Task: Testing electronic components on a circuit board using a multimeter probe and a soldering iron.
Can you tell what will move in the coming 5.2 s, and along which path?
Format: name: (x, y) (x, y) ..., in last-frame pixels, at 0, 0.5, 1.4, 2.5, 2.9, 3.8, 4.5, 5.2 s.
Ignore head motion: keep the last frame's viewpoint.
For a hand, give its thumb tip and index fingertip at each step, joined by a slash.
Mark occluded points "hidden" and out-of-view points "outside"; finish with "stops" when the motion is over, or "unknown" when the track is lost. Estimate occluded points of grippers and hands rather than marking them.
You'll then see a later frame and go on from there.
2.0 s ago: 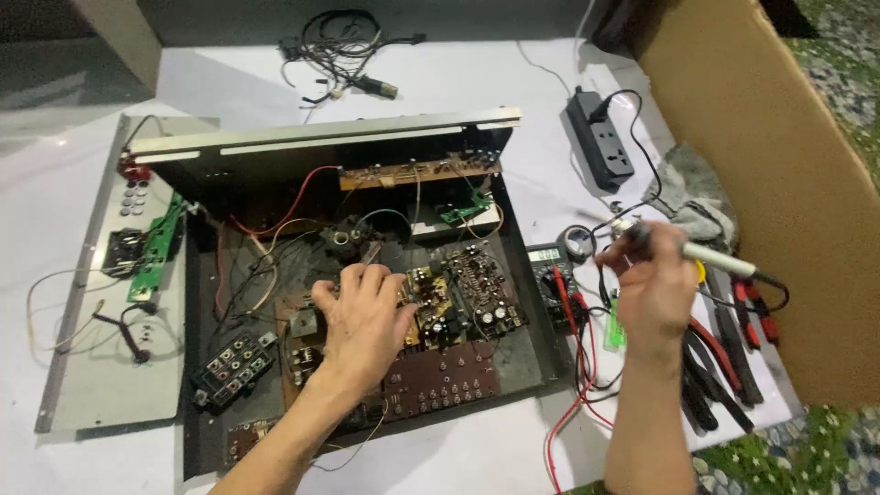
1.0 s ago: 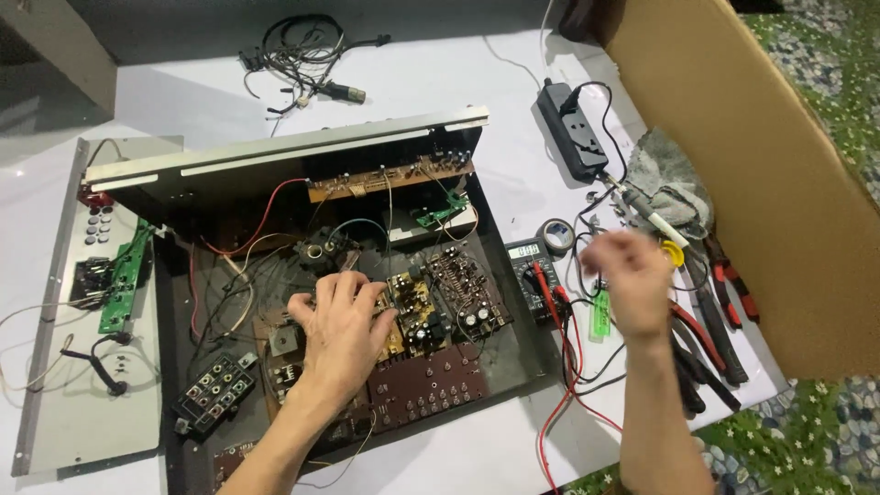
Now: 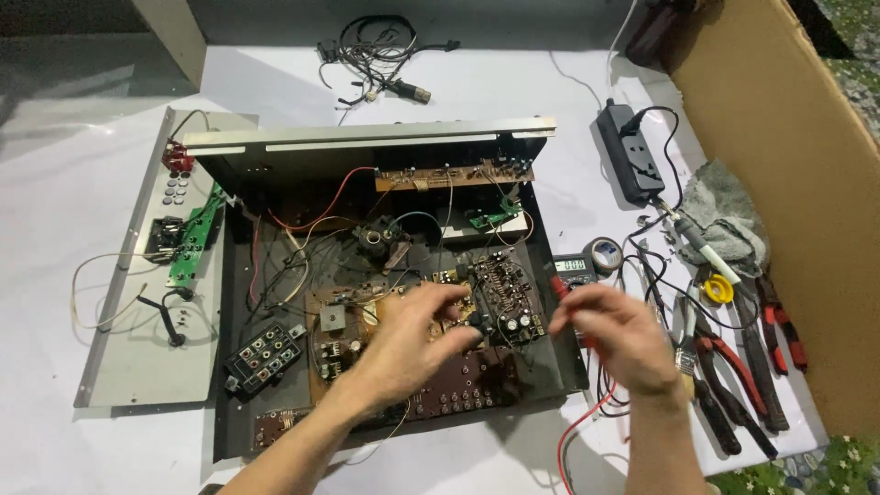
red multimeter probe: (568, 304) (531, 361) (516, 317) (513, 309) (514, 310) (516, 315) (517, 314) (499, 311)
left hand: (473, 335)/(468, 295) (497, 347)/(493, 350) (476, 320)/(475, 318) (454, 363)/(452, 338) (451, 369)/(455, 330) (463, 381)/(453, 346) stops
right hand: (580, 314)/(563, 299) (513, 368)/(502, 372) (528, 320)/(514, 310) (523, 301)/(512, 308) (519, 303)/(513, 309) (521, 303)/(513, 317) (511, 308)/(509, 316) (493, 311)/(490, 308)

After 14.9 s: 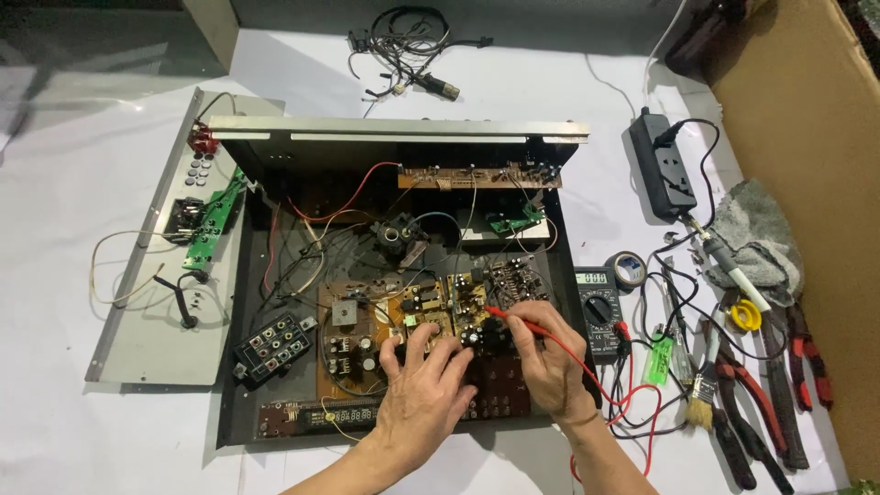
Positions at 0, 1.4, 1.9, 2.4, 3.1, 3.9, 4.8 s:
red multimeter probe: (514, 322) (506, 328) (503, 328) stops
right hand: (516, 318)/(508, 319) (498, 325)/(496, 325) (497, 329)/(492, 327) stops

